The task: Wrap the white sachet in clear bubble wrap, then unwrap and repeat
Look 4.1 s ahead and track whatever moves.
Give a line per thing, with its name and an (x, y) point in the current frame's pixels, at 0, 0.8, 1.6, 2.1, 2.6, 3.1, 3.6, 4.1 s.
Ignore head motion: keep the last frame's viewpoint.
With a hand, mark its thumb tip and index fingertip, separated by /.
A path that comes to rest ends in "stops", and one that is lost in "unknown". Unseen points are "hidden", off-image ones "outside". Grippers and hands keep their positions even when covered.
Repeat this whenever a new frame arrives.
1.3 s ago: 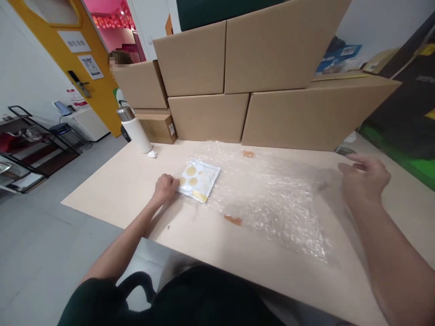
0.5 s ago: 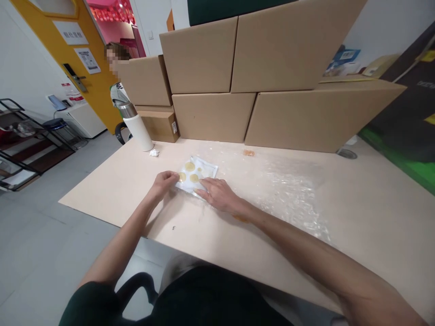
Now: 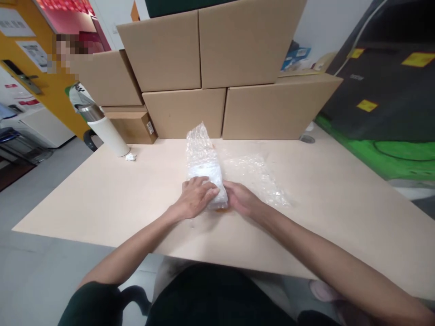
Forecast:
white sachet with yellow circles: (209, 185) (220, 178) (248, 176) (250, 201) (231, 176) stops
clear bubble wrap sheet: (223, 174) (238, 168) (251, 168) (256, 202) (234, 179) (232, 181) (230, 180) (231, 177)
left hand: (217, 189)/(218, 189) (216, 168)/(217, 162) (265, 194)/(265, 181) (216, 153)/(233, 164) (219, 168)/(212, 156) (217, 194)/(216, 160) (216, 193)/(215, 159) (217, 192)/(228, 169)
right hand: (217, 183)/(214, 186) (227, 175)/(221, 174) (255, 160)/(259, 164) (260, 176)/(255, 172) (238, 162)/(239, 154) (244, 194)/(241, 161) (242, 194)/(240, 163) (242, 193)/(235, 170)

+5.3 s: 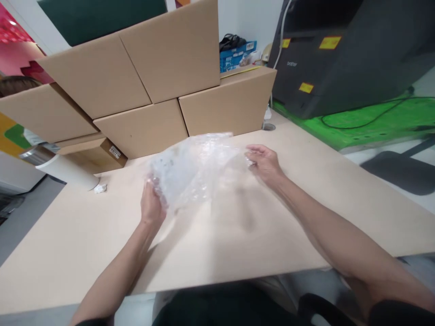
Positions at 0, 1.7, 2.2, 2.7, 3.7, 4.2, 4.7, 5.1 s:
white sachet with yellow circles: (173, 177) (154, 198) (154, 198) (153, 217) (144, 217) (185, 199) (188, 202) (208, 193)
clear bubble wrap sheet: (197, 169) (213, 188) (201, 191) (190, 194) (193, 197) (199, 186) (204, 189) (214, 184)
left hand: (154, 175)/(162, 170) (138, 199)/(138, 204) (134, 213)/(132, 221) (141, 231)/(136, 233) (134, 224)/(131, 227) (204, 205)/(202, 203) (181, 204)/(170, 191) (192, 191)/(204, 182)
right hand: (244, 153)/(247, 148) (262, 159)/(264, 153) (239, 184)/(249, 167) (230, 169)/(227, 158) (158, 215)/(162, 219) (194, 196)/(195, 204) (193, 199)/(203, 209) (211, 186)/(203, 191)

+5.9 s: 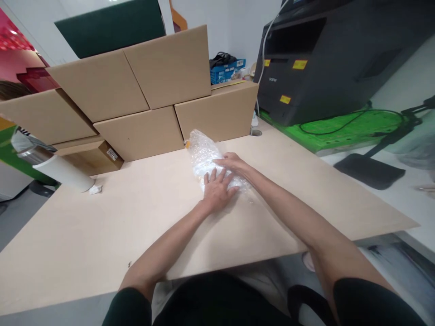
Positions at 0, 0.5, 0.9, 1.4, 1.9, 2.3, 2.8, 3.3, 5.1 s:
white sachet with yellow circles: (214, 175) (221, 196) (204, 186) (202, 187) (200, 189) (201, 189) (199, 185) (201, 186) (167, 213)
clear bubble wrap sheet: (212, 167) (220, 194) (206, 189) (202, 189) (200, 189) (200, 189) (200, 187) (200, 187) (198, 197)
left hand: (237, 187)/(233, 174) (197, 168)/(199, 158) (188, 181)/(183, 170) (187, 183)/(184, 172) (188, 205)/(187, 175) (188, 197)/(186, 174) (193, 200)/(185, 171) (197, 204)/(190, 174) (146, 239)/(142, 217)
right hand: (211, 162)/(221, 161) (212, 171)/(209, 167) (200, 159)/(210, 165) (201, 186)/(200, 167) (211, 199)/(202, 167) (206, 194)/(201, 167) (202, 199)/(202, 166) (207, 175)/(215, 159) unknown

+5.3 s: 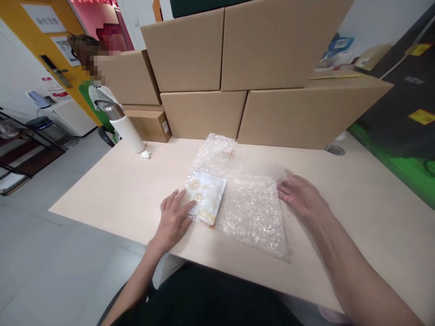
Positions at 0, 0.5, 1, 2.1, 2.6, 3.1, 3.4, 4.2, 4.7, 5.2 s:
white sachet with yellow circles: (205, 197) (203, 199) (197, 195) (178, 188) (212, 190) (210, 192) (241, 194) (254, 191) (249, 196) (239, 182)
clear bubble wrap sheet: (239, 197) (225, 194) (231, 196) (224, 186) (227, 182) (231, 185) (253, 185) (257, 179) (254, 202) (242, 185)
left hand: (189, 215)/(193, 203) (151, 202)/(137, 192) (174, 195)/(174, 204) (160, 188)/(162, 184) (225, 214)/(224, 198) (193, 189)/(188, 178) (240, 199)/(240, 178) (261, 202)/(265, 190) (225, 173)/(238, 170) (231, 174)/(229, 164)
right hand: (284, 173)/(290, 176) (282, 179)/(295, 172) (282, 181)/(296, 174) (177, 194)/(179, 196) (225, 187)/(221, 193) (214, 189)/(218, 199) (244, 179)/(234, 184) (253, 174)/(256, 174) (263, 173)/(262, 171) (248, 181)/(251, 167)

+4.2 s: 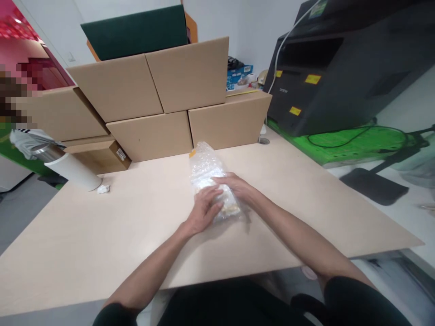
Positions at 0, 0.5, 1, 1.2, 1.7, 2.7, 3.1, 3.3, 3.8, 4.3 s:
white sachet with yellow circles: (217, 194) (212, 200) (206, 190) (206, 190) (207, 191) (205, 187) (180, 193) (166, 196) (192, 200) (186, 201)
clear bubble wrap sheet: (214, 183) (214, 203) (207, 192) (208, 193) (208, 192) (208, 189) (191, 191) (178, 179) (192, 187) (200, 182)
left hand: (221, 201)/(223, 190) (181, 186)/(196, 180) (195, 185)/(193, 176) (200, 199)/(196, 177) (199, 210)/(195, 177) (211, 205)/(213, 188) unknown
right hand: (209, 180)/(214, 178) (212, 177)/(214, 175) (210, 186)/(211, 173) (215, 201)/(212, 174) (219, 205)/(212, 175) (224, 183)/(223, 175) (227, 178)/(229, 172) (229, 171)/(231, 168) (205, 222)/(201, 191) (225, 179)/(226, 179)

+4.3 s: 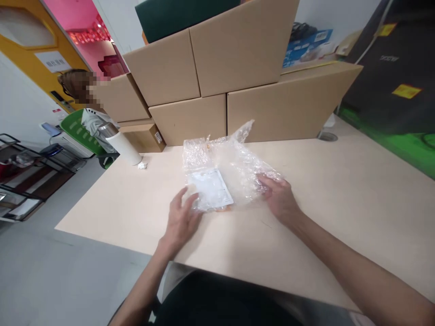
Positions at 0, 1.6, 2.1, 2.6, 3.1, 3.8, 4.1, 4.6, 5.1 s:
white sachet with yellow circles: (210, 189) (185, 200) (180, 199) (201, 189) (210, 186) (251, 180) (253, 180) (253, 180) (251, 183)
clear bubble wrap sheet: (228, 172) (228, 188) (224, 189) (225, 185) (233, 183) (249, 171) (254, 174) (252, 170) (249, 173)
left hand: (194, 210)/(194, 197) (167, 205)/(165, 210) (164, 205)/(161, 208) (194, 187)/(199, 195) (210, 197)/(208, 185) (264, 194)/(268, 178) (272, 203)/(271, 186) (271, 206)/(269, 189) (270, 206)/(270, 189)

